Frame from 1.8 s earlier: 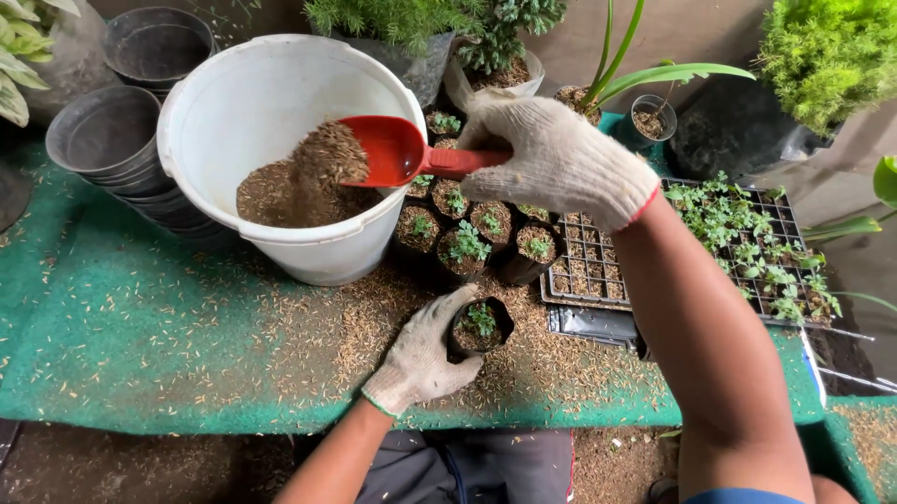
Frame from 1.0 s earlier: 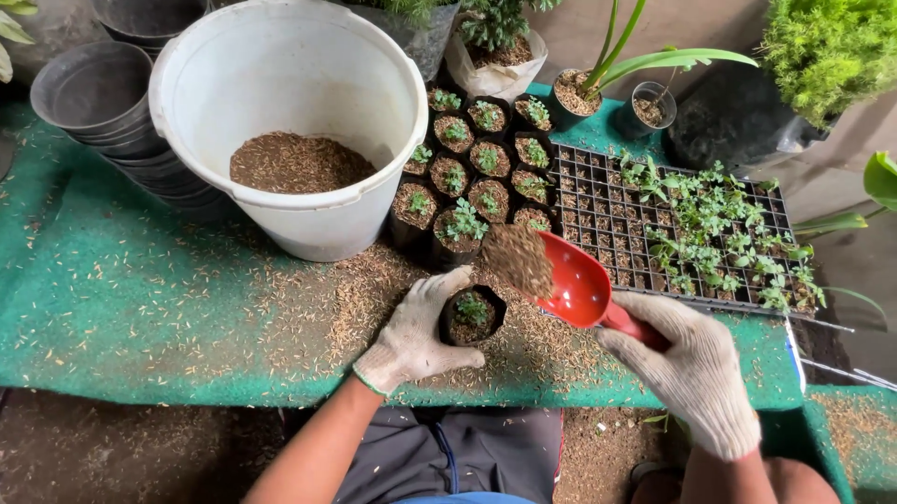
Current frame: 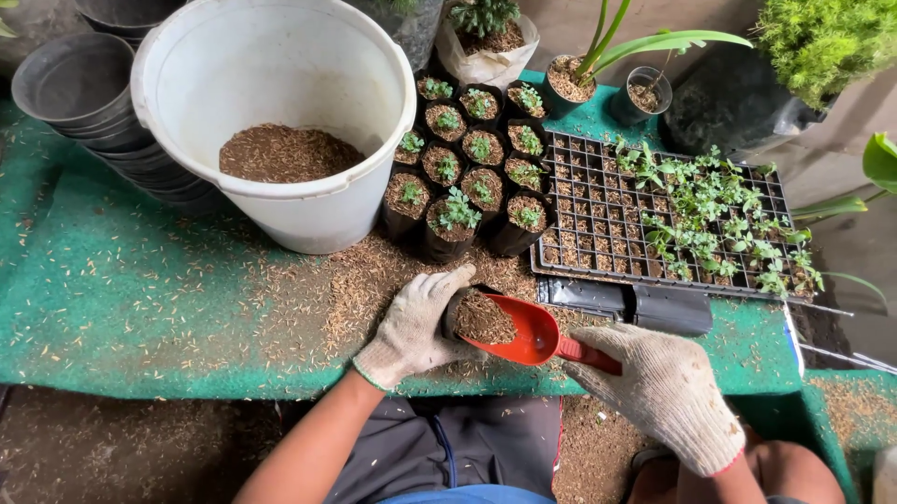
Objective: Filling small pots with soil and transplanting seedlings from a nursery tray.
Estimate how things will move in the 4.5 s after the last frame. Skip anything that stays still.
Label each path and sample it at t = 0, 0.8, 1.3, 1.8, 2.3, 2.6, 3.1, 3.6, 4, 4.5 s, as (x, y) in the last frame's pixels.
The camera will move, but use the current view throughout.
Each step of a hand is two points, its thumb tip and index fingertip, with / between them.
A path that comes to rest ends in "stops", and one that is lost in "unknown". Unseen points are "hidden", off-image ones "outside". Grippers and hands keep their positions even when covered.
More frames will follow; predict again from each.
red plastic scoop: (535, 333) (574, 334) (573, 324) (573, 322) (592, 325) (566, 326) (566, 330) (584, 334) (566, 324) (574, 324)
left hand: (486, 357)/(471, 270) (478, 337)/(449, 290) (482, 337)/(468, 297) (488, 338)/(475, 306) (487, 338)/(456, 286) (488, 337)/(463, 290) (485, 334)/(468, 292) (478, 339)/(478, 303) (489, 332)/(474, 322) (487, 334)/(475, 302)
right hand: (568, 368)/(572, 342) (604, 375)/(607, 340) (608, 359)/(607, 326) (611, 357)/(612, 321) (628, 363)/(630, 328) (612, 359)/(603, 319) (609, 363)/(602, 322) (623, 374)/(620, 340) (607, 367)/(604, 339) (619, 365)/(615, 338)

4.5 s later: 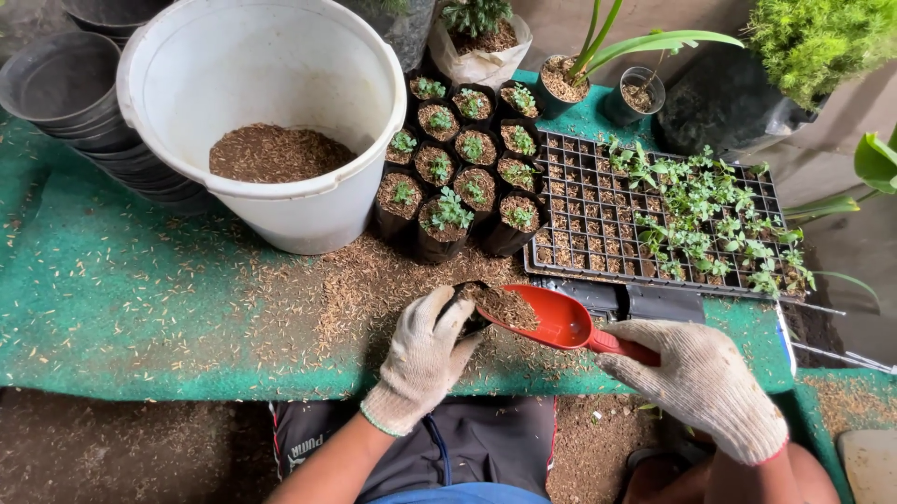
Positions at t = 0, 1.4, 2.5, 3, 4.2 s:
red plastic scoop: (565, 322) (569, 330) (536, 328) (565, 298) (281, 151)
left hand: (478, 332)/(466, 300) (464, 338)/(467, 320) (470, 350)/(458, 273) (469, 349)/(456, 276) (456, 355)/(452, 265)
right hand: (610, 363)/(606, 336) (617, 361)/(607, 331) (582, 355)/(590, 337) (605, 339)/(598, 307) (483, 333)/(520, 265)

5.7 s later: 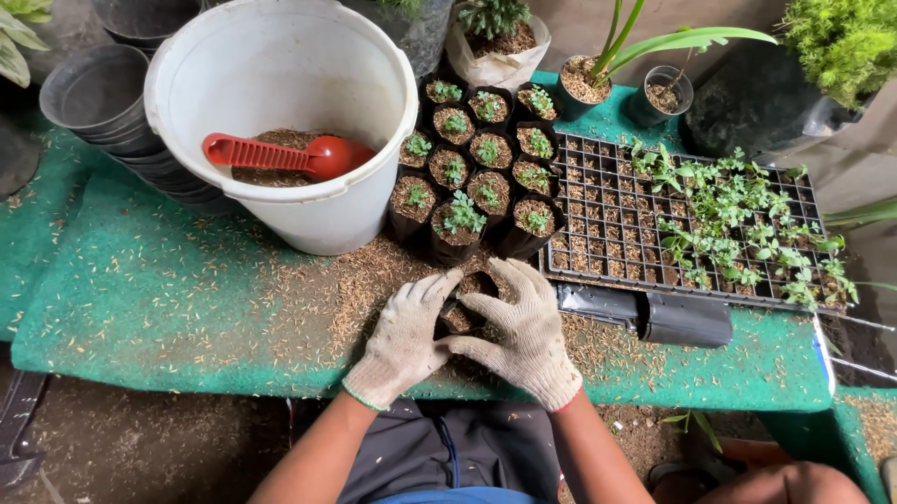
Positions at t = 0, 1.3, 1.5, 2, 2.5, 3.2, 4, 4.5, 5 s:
black grow bag with seedling: (467, 307) (459, 309) (461, 303) (440, 308) (394, 262) (388, 244) stops
left hand: (469, 349)/(457, 270) (445, 335)/(438, 270) (435, 329)/(414, 281) (449, 337)/(407, 285) (398, 287)/(362, 241) (384, 270)/(354, 247) (379, 275)/(356, 251) (381, 271)/(358, 253) (377, 272)/(353, 247)
right hand: (446, 346)/(468, 299) (448, 347)/(473, 277) (441, 340)/(472, 271) (440, 340)/(452, 283) (395, 301)/(416, 250) (391, 290)/(398, 284) (391, 287)/(397, 275) (395, 284)/(399, 265) (394, 295)/(398, 265)

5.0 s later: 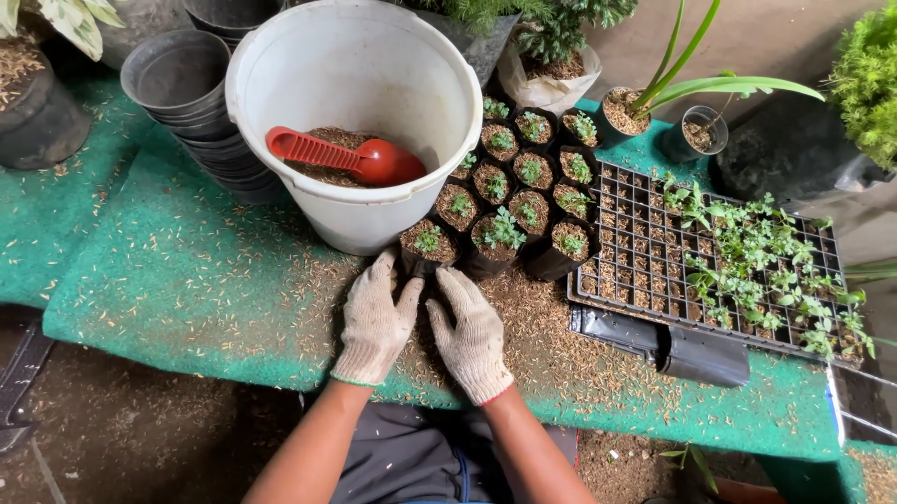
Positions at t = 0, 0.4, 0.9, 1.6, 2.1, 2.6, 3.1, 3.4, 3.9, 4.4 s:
empty black grow bag: hidden hidden (597, 323) (595, 320) (601, 319) (600, 321) (508, 364) (488, 355) (490, 358) (472, 354)
left hand: (415, 277)/(391, 250) (411, 299)/(398, 273) (497, 347)/(486, 335) (563, 337)/(570, 323) (585, 321)/(585, 318) (571, 315)/(563, 317) (448, 344)/(451, 329) (444, 328)/(450, 320) (436, 329)/(446, 324) (426, 334)/(433, 320)
right hand: (430, 302)/(437, 273) (453, 321)/(461, 293) (593, 348)/(604, 324) (601, 329)/(604, 326) (606, 329)/(606, 327) (612, 342)/(615, 316) (621, 338)/(622, 320) (590, 360)/(584, 343) (560, 398)/(531, 372) (501, 362)/(531, 389)

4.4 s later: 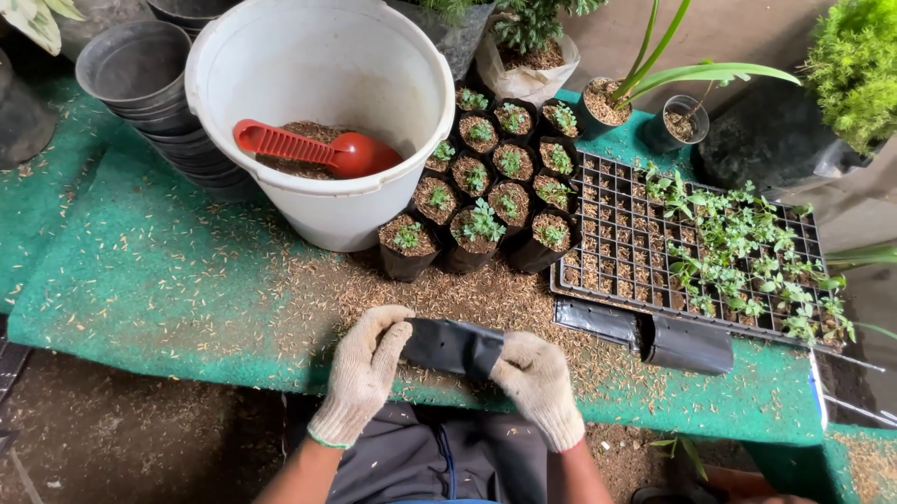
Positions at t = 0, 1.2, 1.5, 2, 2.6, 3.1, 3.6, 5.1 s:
empty black grow bag: (451, 347) (464, 347) (468, 346) (469, 346) (483, 362) (493, 363) (490, 346) (473, 325)
left hand: (404, 328)/(412, 313) (420, 334)/(422, 329) (425, 332)/(427, 323) (425, 326)/(424, 301) (425, 346)/(427, 336) (492, 414)/(483, 296) (461, 352)/(468, 293) (491, 348)/(466, 278)
right hand: (483, 355)/(513, 381) (470, 348)/(474, 319) (475, 353)/(481, 320) (481, 351)/(476, 323) (491, 362)/(484, 356) (533, 363)/(503, 343) (522, 355)/(505, 316) (491, 315)/(473, 308)

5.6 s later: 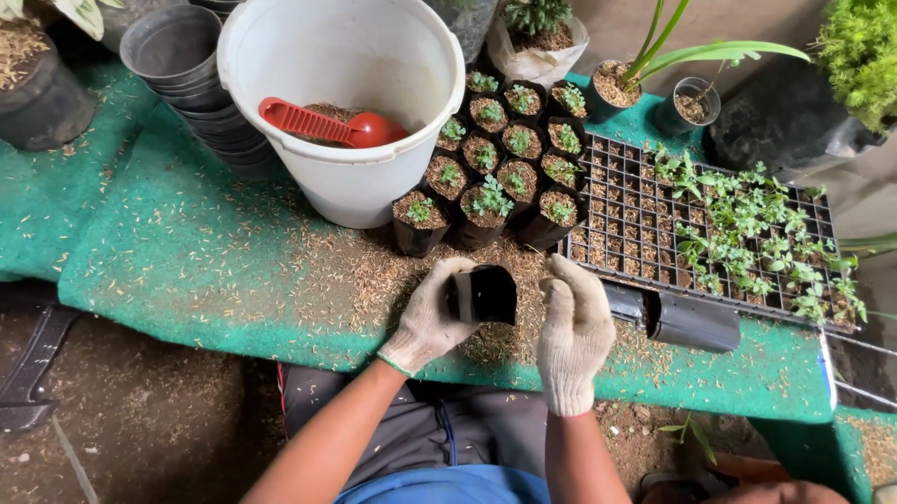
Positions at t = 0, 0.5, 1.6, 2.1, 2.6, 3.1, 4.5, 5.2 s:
red plastic scoop: (339, 129) (339, 129) (339, 129) (296, 137) (413, 40) (429, 62) (397, 136) (367, 139)
empty black grow bag: (484, 295) (476, 302) (475, 303) (464, 307) (481, 295) stops
left hand: (495, 318)/(481, 263) (472, 303)/(481, 265) (483, 327)/(486, 283) (478, 312)/(473, 300) (489, 322)/(487, 281) (485, 328)/(487, 283) (488, 311)/(488, 277) (491, 322)/(492, 283)
right hand: (562, 281)/(558, 256) (535, 290)/(526, 276) (345, 90)/(351, 63) (313, 150)/(303, 165) (469, 95)/(506, 87) (480, 127)/(501, 63) (396, 130)/(414, 123) (394, 139)/(388, 133)

